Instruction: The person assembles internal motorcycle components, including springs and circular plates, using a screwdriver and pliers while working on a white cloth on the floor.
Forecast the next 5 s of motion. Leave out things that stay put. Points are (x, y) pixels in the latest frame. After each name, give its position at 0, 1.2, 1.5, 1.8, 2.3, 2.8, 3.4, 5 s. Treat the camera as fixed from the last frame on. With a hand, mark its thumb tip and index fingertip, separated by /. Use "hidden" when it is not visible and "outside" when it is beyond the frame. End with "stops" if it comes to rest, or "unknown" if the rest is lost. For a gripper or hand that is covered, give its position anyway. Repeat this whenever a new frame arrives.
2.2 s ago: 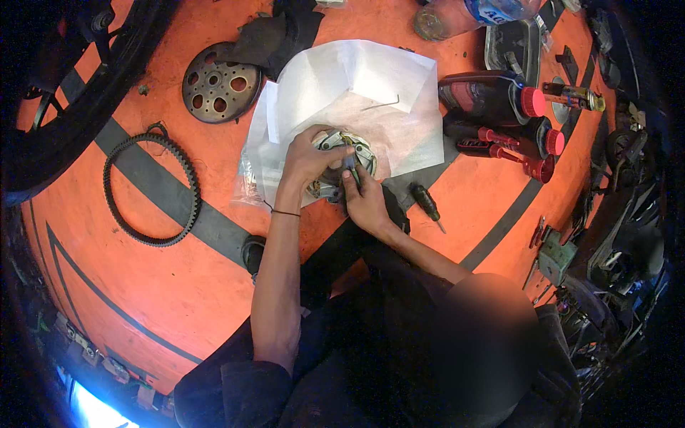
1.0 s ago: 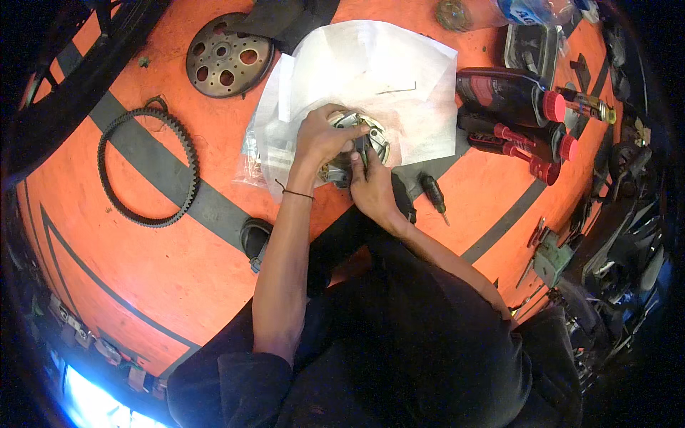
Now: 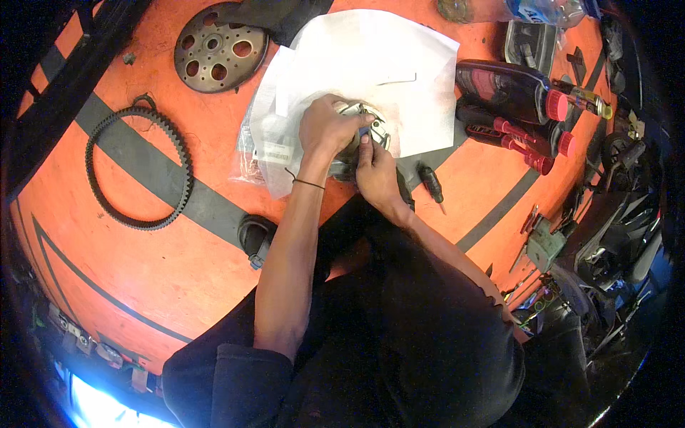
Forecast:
green-handled pliers: (365, 138) (364, 135) (369, 132) (369, 134) (371, 133) (433, 150) (459, 182) (474, 201)
left hand: (367, 119)/(345, 109) (368, 117)/(340, 110) (367, 116)/(341, 109) (365, 116)/(337, 107) (363, 118)/(346, 109) (358, 130)/(346, 103) (338, 115)/(334, 93) (360, 137)/(362, 121)
right hand: (364, 137)/(358, 147) (361, 136)/(358, 150) (361, 136)/(356, 145) (361, 136)/(355, 143) (358, 135)/(353, 147) (418, 157)/(409, 167) (447, 186)/(457, 180) (401, 100)/(400, 94)

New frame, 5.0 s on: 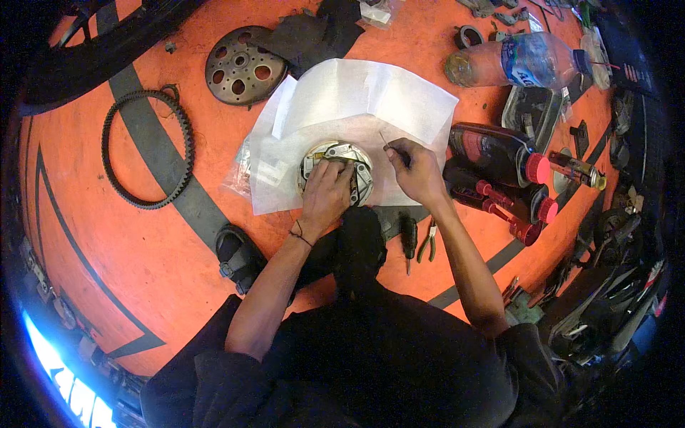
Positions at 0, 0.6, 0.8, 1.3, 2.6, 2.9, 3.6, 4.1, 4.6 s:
round metal clutch assembly: (336, 174) (335, 176) (334, 175) (338, 181) (330, 179) (329, 179) (345, 183) (349, 188) (349, 189)
thin L-shaped metal tool: (386, 144) (379, 161) (378, 169) (379, 182) (362, 163) (360, 161) (376, 180) (381, 191) (384, 201)
left hand: (346, 179)/(351, 165) (342, 180)/(352, 166) (342, 182)/(351, 166) (343, 168)/(355, 152) (353, 162)/(335, 136) (350, 162)/(338, 138) (366, 179)/(365, 160) (371, 188)/(369, 165) (373, 185)/(368, 170)
right hand: (390, 151)/(391, 146) (379, 170)/(379, 169) (380, 176)/(379, 175) (379, 184)/(378, 179) (367, 165)/(371, 162) (360, 165)/(365, 169) (375, 184)/(379, 188) (382, 191)/(383, 199) (384, 201)/(387, 208)

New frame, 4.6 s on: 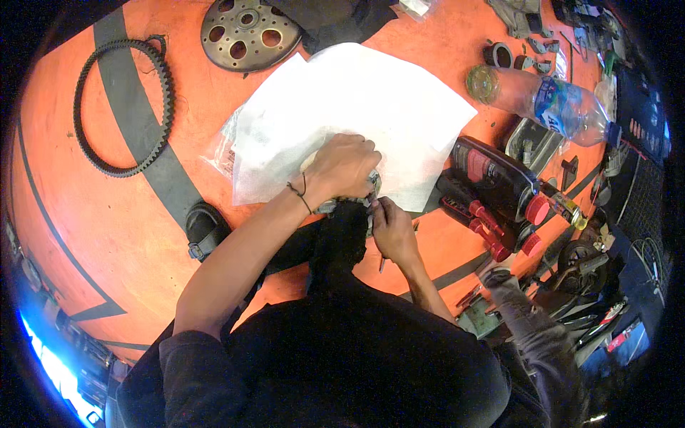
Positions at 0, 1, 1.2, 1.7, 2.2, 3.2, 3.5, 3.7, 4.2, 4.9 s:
round metal clutch assembly: (341, 181) (344, 182) (343, 183) (342, 182) (341, 181) (341, 174) (344, 180) (333, 179) (326, 179) (323, 177)
thin L-shaped metal tool: (376, 200) hidden hidden (387, 181) (393, 178) (403, 164) (407, 157) (415, 180) (393, 200) (391, 208)
left hand: (368, 182)/(366, 165) (371, 182)/(370, 172) (374, 181)/(372, 171) (374, 178)/(373, 170) (375, 171)/(374, 168) (372, 179)/(369, 164) (370, 180)/(367, 160) (365, 169)/(351, 150) (336, 189)/(348, 178) (325, 196)/(338, 186)
right hand: (376, 201)/(376, 207) (381, 202)/(387, 210) (387, 200)/(394, 205) (393, 191)/(402, 194) (400, 186)/(403, 189) (410, 172)/(412, 168) (412, 167)/(415, 162) (416, 185)/(416, 178) (395, 206)/(396, 200) (390, 211)/(392, 204)

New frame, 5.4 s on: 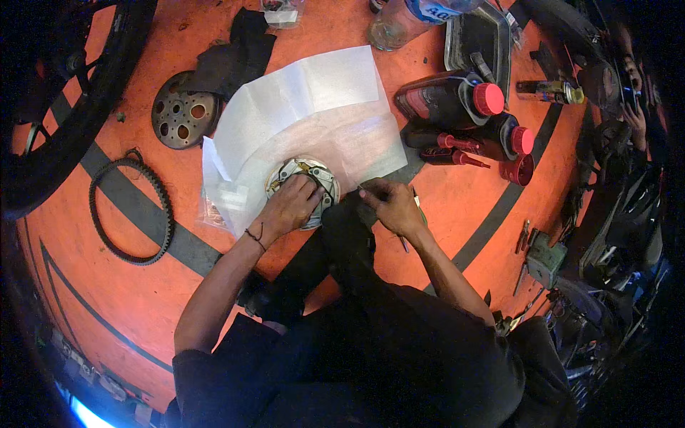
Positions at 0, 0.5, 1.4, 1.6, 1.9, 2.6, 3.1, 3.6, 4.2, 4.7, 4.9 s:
round metal clutch assembly: (303, 192) (302, 193) (301, 189) (301, 188) (303, 190) (296, 191) (299, 192) (307, 189) (310, 190) (317, 187) (298, 188)
thin L-shaped metal tool: (363, 188) (360, 196) (359, 191) (356, 192) (339, 180) (327, 170) (329, 171) (336, 178) (340, 166) hidden hidden
left hand: (312, 207)/(320, 192) (310, 203)/(319, 190) (307, 191)/(314, 176) (307, 189)/(317, 172) (307, 182)/(320, 160) (315, 175)/(301, 149) (321, 173)/(309, 157) (325, 174)/(313, 158) (334, 176)/(319, 163) (336, 168)/(325, 151) (312, 175)/(299, 157)
right hand: (363, 194)/(363, 188) (362, 200)/(361, 195) (358, 195)/(360, 189) (357, 197)/(357, 193) (344, 183)/(341, 182) (328, 173)/(328, 174) (329, 176)/(335, 179) (339, 181)/(345, 180) (351, 165)/(355, 162) (354, 176)/(354, 169) (331, 175)/(330, 170)

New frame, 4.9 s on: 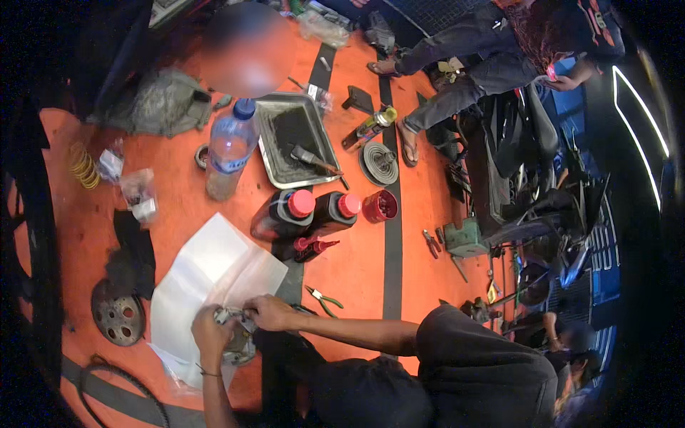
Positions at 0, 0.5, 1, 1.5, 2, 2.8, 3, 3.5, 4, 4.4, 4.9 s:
thin L-shaped metal tool: hidden hidden (247, 310) (246, 306) (247, 304) (250, 299) (246, 299) (250, 297) (239, 267) (275, 301) (287, 302)
left hand: (236, 319)/(219, 310) (234, 322)/(219, 313) (243, 317)/(231, 309) (243, 314)/(232, 307) (243, 312)/(234, 311) (245, 306)/(239, 309) (242, 308)/(236, 308) (237, 307)/(235, 307) (237, 306)/(236, 306) (235, 313)/(221, 311) (229, 331)/(215, 326)
right hand: (248, 313)/(246, 309) (241, 323)/(244, 316) (252, 316)/(256, 312) (253, 314)/(256, 312) (256, 310)/(260, 304) (250, 300)/(256, 300) (248, 299)/(256, 300) (258, 293)/(254, 292) (242, 269)/(249, 266) (283, 298)/(284, 297) (293, 305)/(295, 304)

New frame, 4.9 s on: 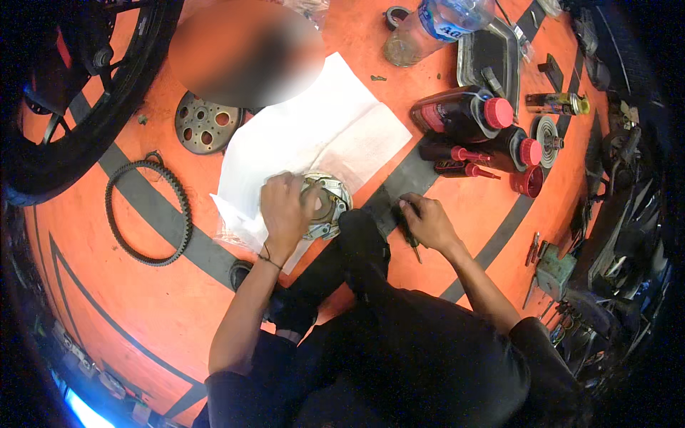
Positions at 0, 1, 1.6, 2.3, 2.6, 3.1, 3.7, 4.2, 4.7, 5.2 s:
thin L-shaped metal tool: (397, 198) (379, 197) (380, 196) (386, 195) (383, 197) (387, 198) (385, 196) (348, 192) (342, 192) (341, 190)
left hand: (320, 192)/(307, 179) (326, 215)/(336, 201) (327, 213)/(338, 202) (327, 211)/(334, 200) (328, 209)/(336, 201) (326, 204)/(329, 190) (320, 206)/(330, 189) (331, 198)/(330, 171) (328, 194)/(317, 162) (333, 193)/(326, 170)
right hand: (403, 205)/(403, 205) (385, 202)/(383, 201) (386, 201)/(384, 199) (393, 205)/(394, 205) (393, 207)/(394, 204) (394, 207)/(401, 204) (389, 202)/(394, 204) (352, 190)/(353, 193) (346, 193)/(342, 200) (343, 195)/(336, 201)

